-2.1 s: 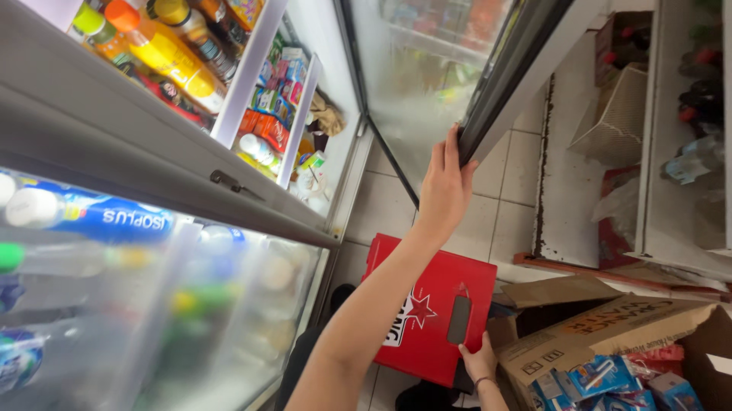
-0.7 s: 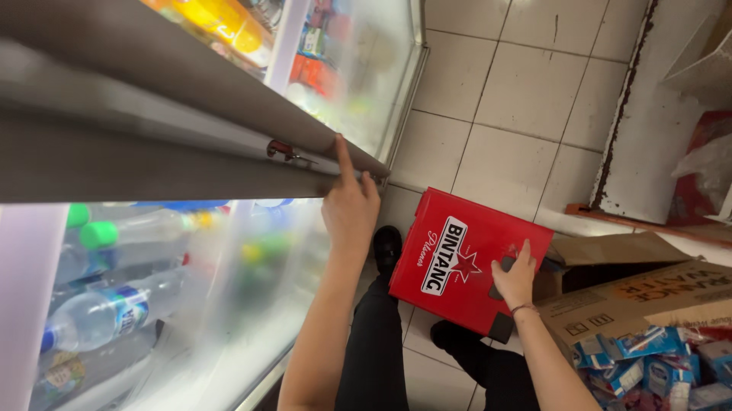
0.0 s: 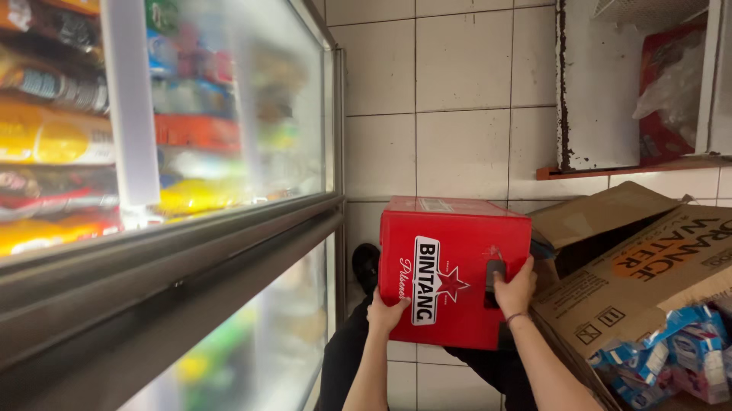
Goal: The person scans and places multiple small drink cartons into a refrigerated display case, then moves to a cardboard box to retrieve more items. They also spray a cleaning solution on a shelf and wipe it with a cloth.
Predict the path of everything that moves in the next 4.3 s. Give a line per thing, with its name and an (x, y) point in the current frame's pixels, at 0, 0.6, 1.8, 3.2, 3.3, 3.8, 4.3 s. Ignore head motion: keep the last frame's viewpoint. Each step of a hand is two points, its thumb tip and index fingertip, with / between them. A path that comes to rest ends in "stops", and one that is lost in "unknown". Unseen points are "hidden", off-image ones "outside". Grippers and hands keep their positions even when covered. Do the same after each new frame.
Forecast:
red Bintang crate: (454, 274) (459, 161) (472, 111) (476, 101) (477, 100) (476, 72) (476, 72)
left hand: (408, 297)/(382, 282) (429, 216)/(406, 185) (433, 159)/(436, 129) (451, 138)/(458, 105) (457, 137)/(461, 103) outside unknown
right hand: (497, 269)/(534, 250) (515, 143)/(534, 109) (493, 142)/(529, 127) (538, 132)/(572, 119) (548, 132)/(575, 119) outside outside

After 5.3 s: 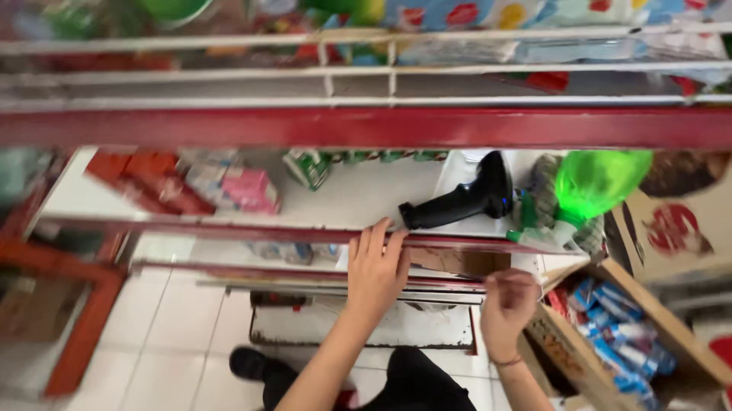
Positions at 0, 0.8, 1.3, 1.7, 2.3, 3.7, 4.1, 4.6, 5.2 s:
black barcode scanner: (467, 196) (430, 211) (499, 262) (552, 327) (556, 293) (553, 341) stops
green spray bottle: (589, 192) (528, 219) (613, 297) (673, 398) (615, 349) (562, 357) stops
grey checkered cloth: (547, 194) (547, 194) (556, 290) (612, 394) (598, 320) (563, 312) stops
tan cloth: hidden hidden (552, 173) (552, 173) (552, 173) (576, 213) (550, 349) (608, 319) (602, 372)
brown open cardboard box: (497, 339) (497, 339) (497, 339) (497, 339) (497, 339) (497, 339) (497, 339) (497, 339) (484, 350)
left hand: (405, 255)/(402, 233) (412, 239)/(412, 206) (458, 287)/(462, 258) (515, 338)/(524, 315) (556, 305)/(549, 290) (532, 261)/(541, 250) (527, 329)/(529, 327) (560, 316)/(563, 309) (524, 355)/(538, 353)
right hand: (490, 279)/(505, 276) (509, 242)/(511, 226) (586, 340)/(608, 343) outside (613, 340)/(617, 353) (530, 316)/(548, 318) (532, 376)/(563, 382) (494, 400)/(507, 389) (490, 396)/(496, 380)

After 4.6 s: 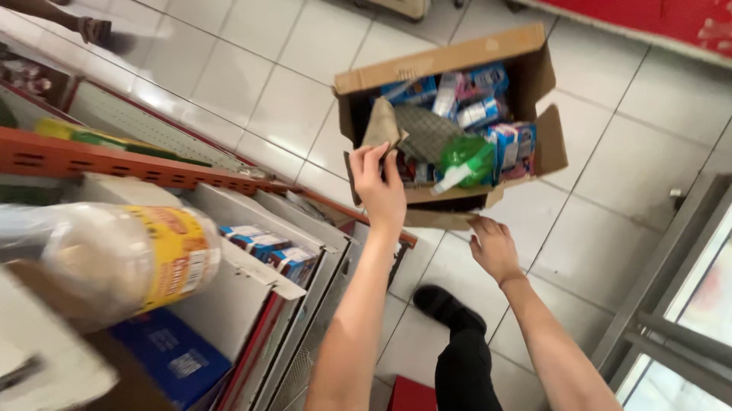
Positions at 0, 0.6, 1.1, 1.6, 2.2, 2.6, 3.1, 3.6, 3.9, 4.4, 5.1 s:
green spray bottle: (467, 162) (467, 162) (467, 162) (467, 162) (467, 162) (467, 162) (467, 162) (467, 162) (467, 162) (467, 162) (445, 312)
tan cloth: (383, 128) (436, 175) stops
brown open cardboard box: (440, 211) (445, 208) (446, 212) (463, 228) (479, 246) (488, 257) (491, 255) (491, 259) (490, 264) (494, 266) (335, 221)
left hand: (394, 153)/(387, 146) (429, 204)/(432, 189) (425, 211)/(428, 208) (440, 223)/(438, 222) (456, 236)/(453, 235) (460, 244)/(463, 240) (465, 241)/(468, 238) (468, 242)/(469, 242) (463, 243)/(469, 245) (491, 251)/(506, 211) (420, 357)/(409, 333)
right hand: (475, 240)/(470, 222) (477, 233)/(466, 218) (479, 238)/(471, 229) (490, 259)/(482, 245) (501, 281)/(496, 268) (502, 289)/(497, 274) (504, 283)/(499, 270) (507, 279)/(502, 260) (505, 277)/(490, 264) (503, 272)/(502, 261) (432, 323)/(461, 285)

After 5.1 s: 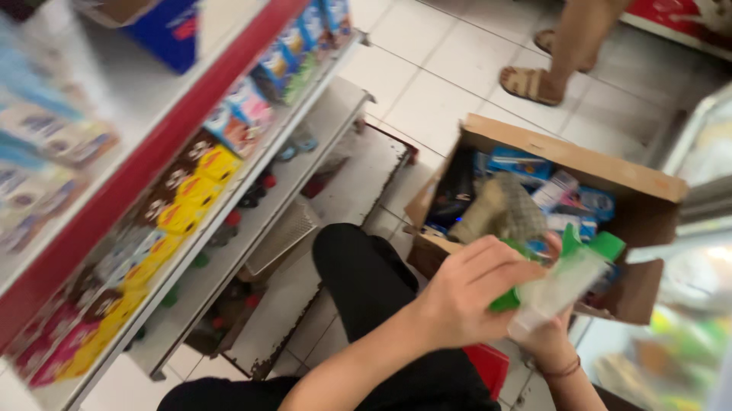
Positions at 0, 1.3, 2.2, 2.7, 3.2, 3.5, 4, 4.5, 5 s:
green spray bottle: (538, 280) outside (238, 250) (329, 160) (338, 107) (295, 63) (196, 156) (3, 283) outside
left hand: (530, 305)/(534, 270) outside (198, 204)/(204, 206) (310, 95)/(313, 105) (317, 16)/(318, 31) outside (82, 51)/(91, 49) outside outside
right hand: (505, 300)/(545, 264) outside (247, 280)/(250, 231) (320, 191)/(333, 145) (321, 138)/(344, 90) (259, 106)/(288, 26) (192, 202)/(197, 123) (57, 323)/(15, 239) outside

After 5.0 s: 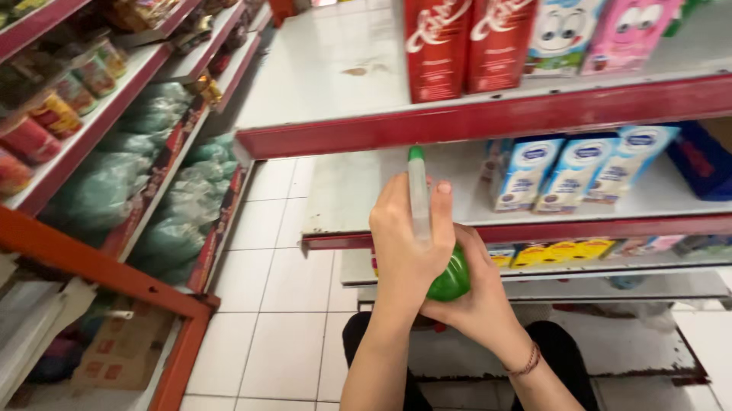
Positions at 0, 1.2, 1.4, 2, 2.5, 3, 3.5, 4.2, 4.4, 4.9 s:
green spray bottle: (440, 263) (420, 385) (449, 387) (558, 397) (636, 405) outside outside outside outside outside
left hand: (445, 185)/(431, 184) (409, 335)/(411, 339) (449, 334)/(447, 338) (603, 353)/(586, 345) (711, 365)/(694, 356) outside outside outside outside outside
right hand: (415, 299)/(439, 227) outside/(422, 364) outside/(454, 364) (529, 399)/(573, 376) (614, 405)/(664, 387) outside outside outside outside outside

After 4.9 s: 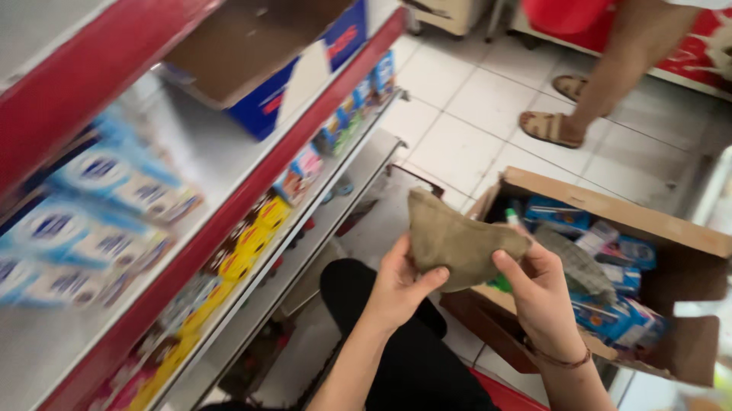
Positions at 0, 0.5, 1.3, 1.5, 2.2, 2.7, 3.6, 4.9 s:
tan cloth: (460, 243) (321, 306) (160, 366) (186, 340) outside outside outside outside
left hand: (447, 272)/(437, 227) (303, 335)/(278, 281) (114, 399)/(131, 355) (81, 406)/outside outside outside outside outside
right hand: (499, 254)/(491, 240) (342, 273)/(337, 266) (193, 346)/(190, 332) (193, 349)/(191, 339) outside outside outside outside

